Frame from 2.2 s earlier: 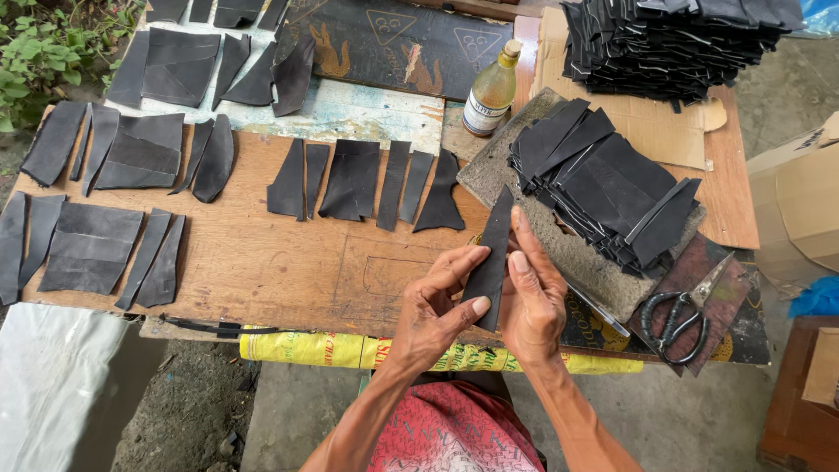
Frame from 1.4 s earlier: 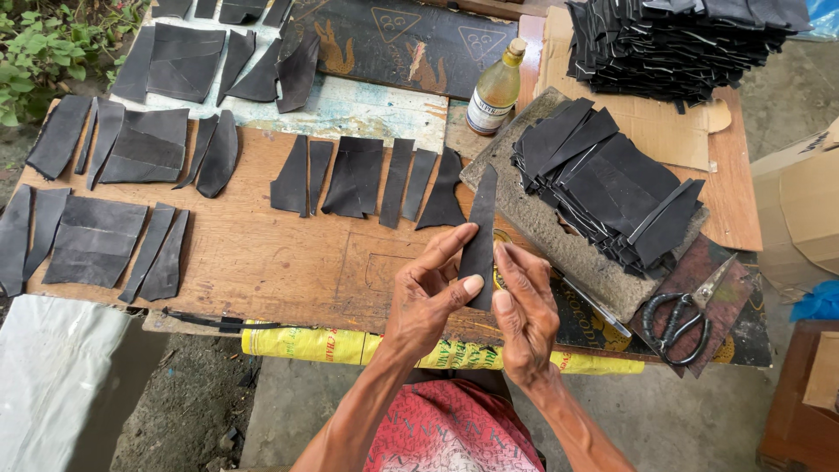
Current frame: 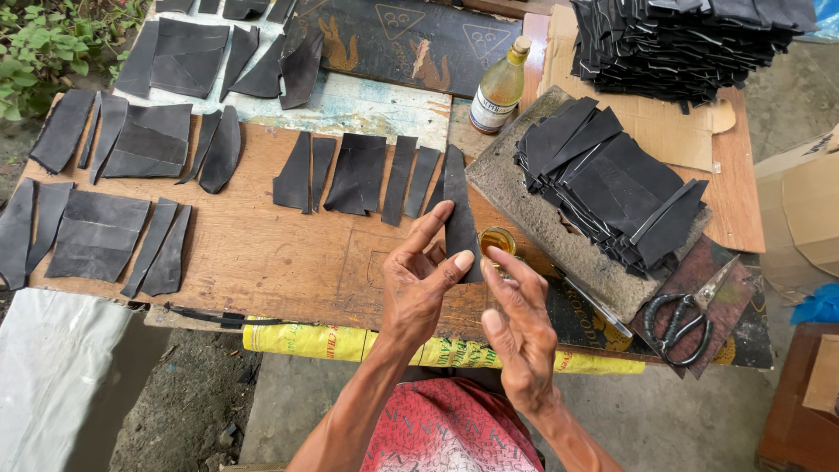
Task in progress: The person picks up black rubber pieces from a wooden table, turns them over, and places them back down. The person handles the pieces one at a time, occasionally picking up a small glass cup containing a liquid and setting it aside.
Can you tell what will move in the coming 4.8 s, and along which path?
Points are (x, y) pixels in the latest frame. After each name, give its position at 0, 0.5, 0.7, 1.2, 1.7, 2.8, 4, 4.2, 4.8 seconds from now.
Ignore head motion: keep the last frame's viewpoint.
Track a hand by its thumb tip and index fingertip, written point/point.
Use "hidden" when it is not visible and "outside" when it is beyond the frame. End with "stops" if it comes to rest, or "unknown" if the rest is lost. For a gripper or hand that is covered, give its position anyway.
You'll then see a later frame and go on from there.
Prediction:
tapered black rubber piece: (459, 220) (467, 229) (474, 234) (490, 281) (473, 269) (405, 197) (337, 44) (345, 49) (373, 64)
left hand: (471, 257)/(452, 203) (472, 265)/(459, 211) (473, 275)/(465, 219) (470, 327)/(492, 252) (461, 315)/(470, 239) (392, 235)/(390, 176) (329, 70)/(340, 68) (353, 52)/(358, 45) (550, 102)/(520, 116)
right hand: (489, 313)/(484, 266) (504, 327)/(489, 290) (511, 305)/(494, 260) (516, 276)/(520, 220) (492, 298)/(486, 255) (596, 233)/(626, 189) (525, 247)/(522, 222) (522, 269)/(505, 250) (522, 262)/(511, 248)

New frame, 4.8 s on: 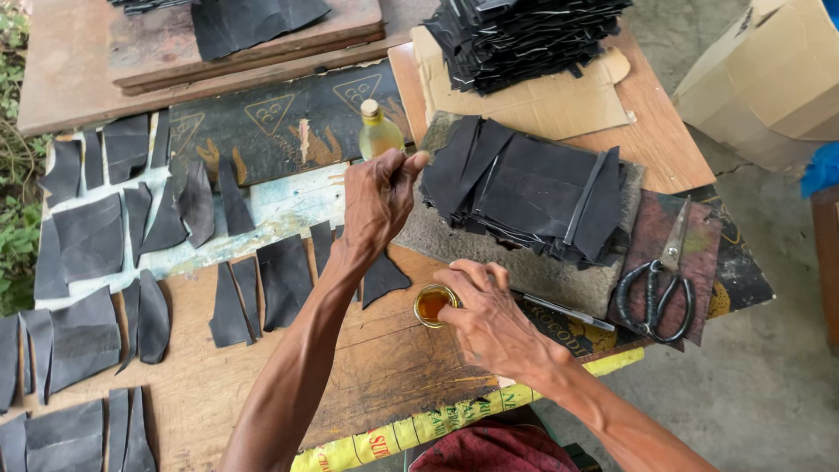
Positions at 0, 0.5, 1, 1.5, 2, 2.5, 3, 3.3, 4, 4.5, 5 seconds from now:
wedge-shaped black rubber piece: (480, 157) (480, 157) (480, 157) (491, 144) (487, 129) (486, 154) stops
left hand: (417, 159)/(397, 184) (435, 147)/(443, 146) (465, 202)/(456, 162) (464, 176)/(454, 158) (465, 170)/(457, 155) (469, 200)/(461, 188) (473, 203)/(463, 192) (475, 202)/(466, 187) (459, 186)/(485, 146) (472, 188)/(488, 158) (517, 199)/(536, 131)

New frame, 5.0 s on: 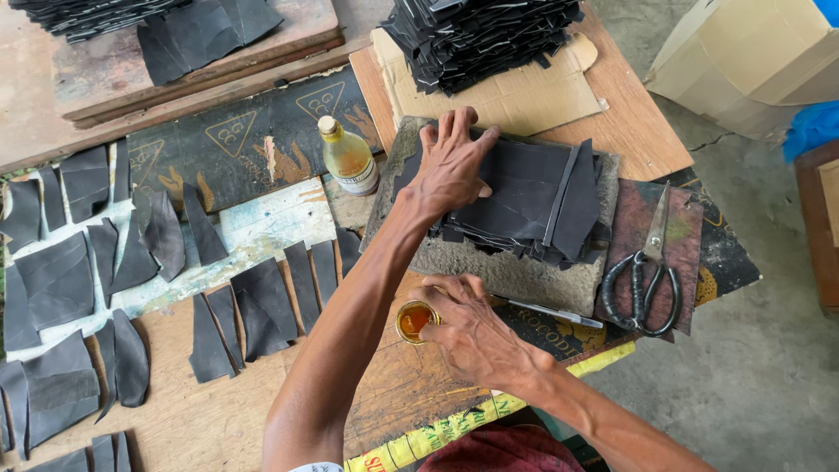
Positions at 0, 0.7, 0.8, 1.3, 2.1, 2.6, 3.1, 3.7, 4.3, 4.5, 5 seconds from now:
large square black rubber piece: (519, 189) (522, 175) (519, 151) (305, 236) (328, 407) (327, 419) (311, 426) (273, 436) (258, 423) (251, 426) (232, 432)
left hand: (485, 200)/(498, 130) (490, 166)/(501, 113) (489, 146)/(491, 111) (300, 242)/(267, 207) (349, 419)/(351, 366) (375, 414)/(380, 387) (366, 417)/(361, 388) (352, 417)/(349, 380) (344, 403)/(354, 375) (341, 404)/(350, 374) (330, 399)/(331, 372)
right hand: (443, 342)/(422, 335) (446, 342)/(428, 334) (448, 337)/(428, 332) (445, 335)/(427, 336) (387, 355)/(430, 264) (388, 373)/(383, 319) (401, 387)/(382, 335) (371, 436)/(351, 375) (372, 460)/(350, 384) (364, 471)/(338, 397) outside/(333, 424)

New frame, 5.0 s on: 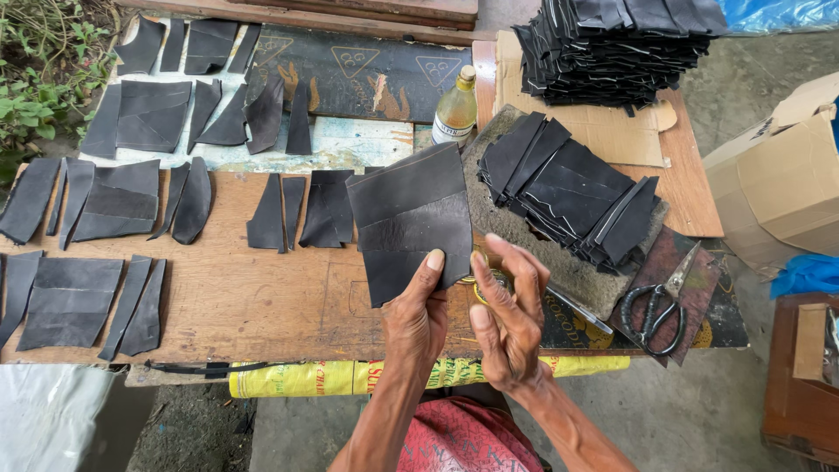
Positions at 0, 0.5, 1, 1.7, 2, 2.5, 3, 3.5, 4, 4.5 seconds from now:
large square black rubber piece: (412, 223) (407, 220) (429, 232) (394, 253) (394, 268) (387, 295) (416, 300) (429, 307) (429, 305) (420, 293)
left hand: (432, 261)/(431, 246) (426, 259)/(424, 241) (441, 269)/(435, 251) (379, 291)/(348, 223) (376, 267)/(335, 219) (364, 298)/(363, 281) (401, 312)/(399, 282) (415, 317)/(415, 286) (413, 314)/(413, 282) (405, 304)/(403, 276)
right hand: (478, 304)/(474, 255) (481, 312)/(473, 275) (493, 292)/(486, 237) (497, 288)/(472, 272) (491, 284)/(469, 276) (497, 280)/(470, 273) (485, 266)/(478, 237) (489, 269)/(478, 234) (494, 274)/(480, 232) (488, 297)/(469, 249)

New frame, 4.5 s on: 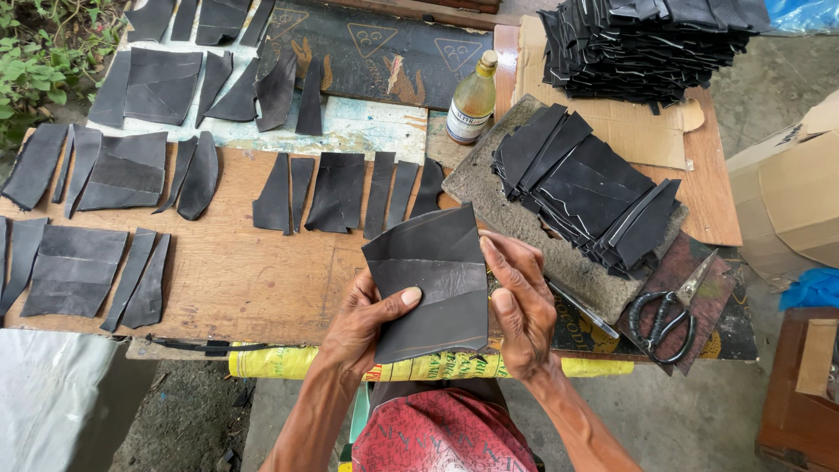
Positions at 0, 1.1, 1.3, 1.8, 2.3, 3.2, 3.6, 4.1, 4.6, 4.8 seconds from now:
large square black rubber piece: (430, 283) (393, 264) (402, 270) (431, 285) (439, 292) (406, 253) (403, 252) (396, 247) (431, 285) (435, 306)
left hand: (415, 293)/(414, 265) (384, 304)/(377, 261) (392, 306)/(389, 263) (411, 320)/(416, 273) (419, 323)/(423, 277) (398, 294)/(393, 262) (396, 292)/(389, 259) (393, 288)/(384, 258) (413, 319)/(418, 278) (410, 336)/(422, 292)
right hand: (502, 292)/(484, 241) (507, 268)/(473, 259) (513, 273)/(485, 265) (505, 263)/(500, 229) (504, 259)/(492, 223) (482, 310)/(473, 262) (471, 317)/(471, 268) (501, 322)/(489, 289) (510, 308)/(486, 244) (518, 298)/(496, 232)

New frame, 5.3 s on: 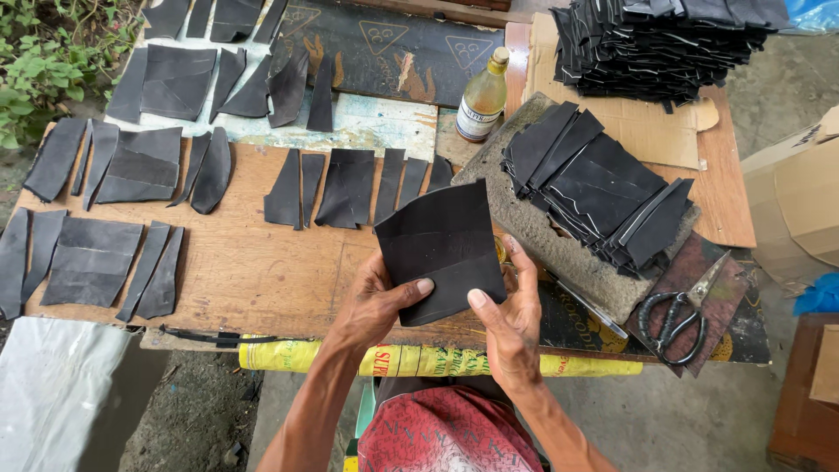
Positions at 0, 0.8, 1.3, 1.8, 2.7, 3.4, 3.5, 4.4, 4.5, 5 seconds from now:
large square black rubber piece: (440, 252) (434, 260) (430, 229) (381, 82) (370, 87) stops
thin black rubber strip: (650, 212) (650, 212) (650, 212) (650, 212) (650, 212) (650, 212) (650, 212) (626, 249) (609, 255) (538, 262)
left hand: (430, 285)/(426, 248) (386, 282)/(390, 274) (382, 228)/(375, 230) (386, 119)/(371, 115) (372, 101)/(374, 101) (534, 116)/(541, 114) (539, 129)/(544, 125) (613, 242)/(611, 228) (609, 255)/(610, 240) (543, 271)/(549, 235)
right hand: (473, 298)/(505, 240) (470, 252)/(492, 176) (463, 215)/(479, 155) (508, 268)/(486, 248) (504, 276)/(486, 255) (681, 202)/(694, 176) (705, 178)/(751, 145) (677, 190)/(714, 129) (653, 196)/(692, 136) (587, 241)/(607, 204)

